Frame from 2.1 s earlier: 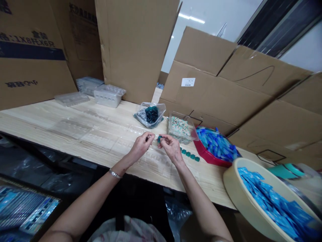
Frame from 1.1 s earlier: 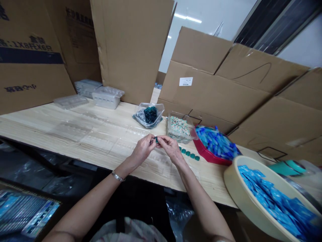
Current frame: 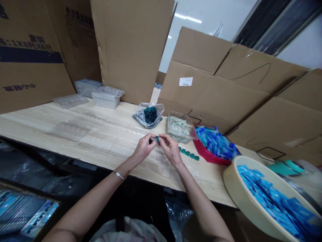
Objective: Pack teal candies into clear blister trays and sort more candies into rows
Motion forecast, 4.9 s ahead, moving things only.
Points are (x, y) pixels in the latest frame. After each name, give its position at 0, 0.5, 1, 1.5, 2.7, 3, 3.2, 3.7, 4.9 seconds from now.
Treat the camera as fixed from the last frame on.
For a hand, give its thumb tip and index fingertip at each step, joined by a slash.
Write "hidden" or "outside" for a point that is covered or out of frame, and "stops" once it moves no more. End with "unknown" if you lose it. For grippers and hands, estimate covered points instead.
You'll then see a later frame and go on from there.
handful of teal candies: (150, 141) (150, 142) (141, 145) hidden (148, 143) hidden hidden hidden (148, 144)
left hand: (156, 140)/(157, 138) (156, 141)/(156, 138) (148, 144)/(149, 143) (149, 142)/(152, 141) (158, 134)/(156, 137) (157, 137)/(155, 139) (154, 138)/(151, 142) (151, 140)/(152, 140) (157, 135)/(156, 136)

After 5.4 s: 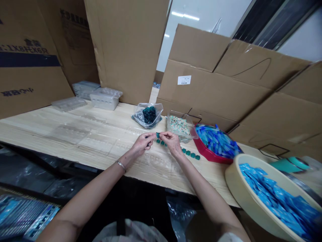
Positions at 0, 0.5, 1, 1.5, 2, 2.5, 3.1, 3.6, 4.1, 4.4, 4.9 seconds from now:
left hand: (157, 135)/(157, 136) (157, 134)/(156, 134) (157, 133)/(155, 133) (157, 135)/(157, 137) (155, 137)/(155, 137) (151, 144)/(152, 141) (155, 135)/(154, 138) (156, 134)/(155, 137) (152, 140)/(150, 142) (151, 139)/(152, 140) (155, 135)/(156, 134)
right hand: (160, 135)/(160, 135) (160, 134)/(159, 134) (160, 134)/(159, 132) (159, 135)/(156, 134) (157, 134)/(155, 134) (154, 138)/(152, 138) (156, 135)/(155, 135) (157, 135)/(155, 135) (154, 138)/(152, 139) (155, 136)/(153, 137) (157, 134)/(157, 133)

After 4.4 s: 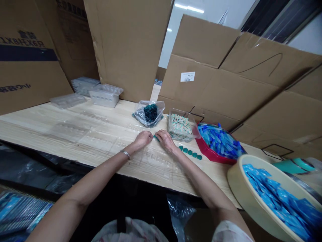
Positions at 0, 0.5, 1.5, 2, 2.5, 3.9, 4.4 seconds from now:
handful of teal candies: hidden (150, 134) hidden hidden hidden hidden (135, 142)
left hand: (152, 138)/(153, 139) (156, 135)/(157, 133) (154, 135)/(154, 135) (151, 138)/(152, 137) (156, 135)/(152, 140) (152, 136)/(152, 139) (145, 133)/(145, 135)

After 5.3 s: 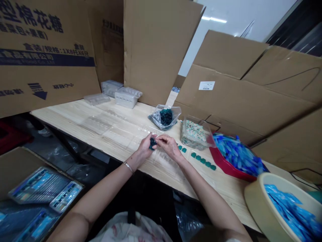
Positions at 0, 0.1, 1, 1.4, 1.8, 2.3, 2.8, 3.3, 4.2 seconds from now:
handful of teal candies: (152, 143) (152, 143) (157, 149) (154, 142) (152, 136) (147, 136) (144, 135) (143, 134) (148, 133)
teal candy: hidden (158, 138) (166, 140) (162, 135) (162, 134) (163, 134) (163, 134) (161, 133) (159, 132)
left hand: (152, 133)/(157, 136) (153, 131)/(158, 135) (165, 139)/(166, 140) (162, 133)/(162, 135) (162, 136)/(160, 137) (153, 128)/(153, 129) (149, 126)/(149, 126) (149, 125)/(149, 126) (157, 132)/(157, 133)
right hand: (156, 140)/(155, 140) (160, 137)/(159, 137) (168, 136)/(169, 135) (163, 136)/(162, 132) (163, 137)/(161, 135) (165, 135)/(161, 134) (165, 134)/(161, 133) (163, 134)/(159, 133) (160, 133)/(159, 130)

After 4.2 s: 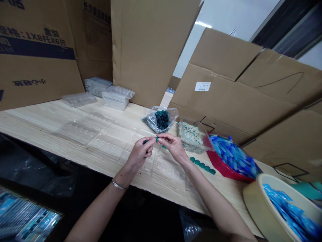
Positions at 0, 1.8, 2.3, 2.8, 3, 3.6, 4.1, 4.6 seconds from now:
handful of teal candies: (145, 142) (140, 142) (139, 142) (135, 140) (132, 140) (146, 143) (144, 143) (143, 143)
teal candy: hidden hidden hidden (150, 164) (149, 166) (157, 140) (157, 139) (154, 143)
left hand: (156, 139)/(155, 140) (139, 132)/(142, 131) (138, 132)/(141, 131) (135, 132)/(136, 131) (134, 131)/(134, 129) (157, 144)/(156, 138) (157, 142)/(156, 139) (154, 142)/(156, 142)
right hand: (159, 140)/(158, 137) (158, 141)/(154, 141) (145, 141)/(143, 140) (153, 144)/(151, 144) (152, 164)/(150, 161) (160, 141)/(158, 138) (160, 142)/(158, 136) (156, 145)/(160, 141)

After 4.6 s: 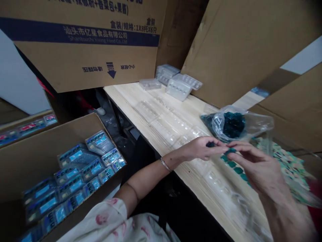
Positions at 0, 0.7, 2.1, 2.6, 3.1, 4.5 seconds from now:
handful of teal candies: (211, 145) (210, 150) (196, 136) (197, 139) (198, 142) (205, 137)
teal candy: (231, 151) (231, 143) (214, 142) hidden hidden hidden
teal candy: hidden hidden hidden (202, 133) (213, 128) (219, 132)
left hand: (234, 151)/(229, 151) (229, 143)/(225, 145) (200, 125)/(206, 126) (197, 125)/(209, 127) (207, 127)/(210, 129) (217, 138)/(222, 133)
right hand: (228, 155)/(234, 152) (233, 144)/(233, 143) (215, 144)/(211, 143) (206, 136)/(201, 132) (219, 132)/(213, 131) (221, 135)/(220, 133)

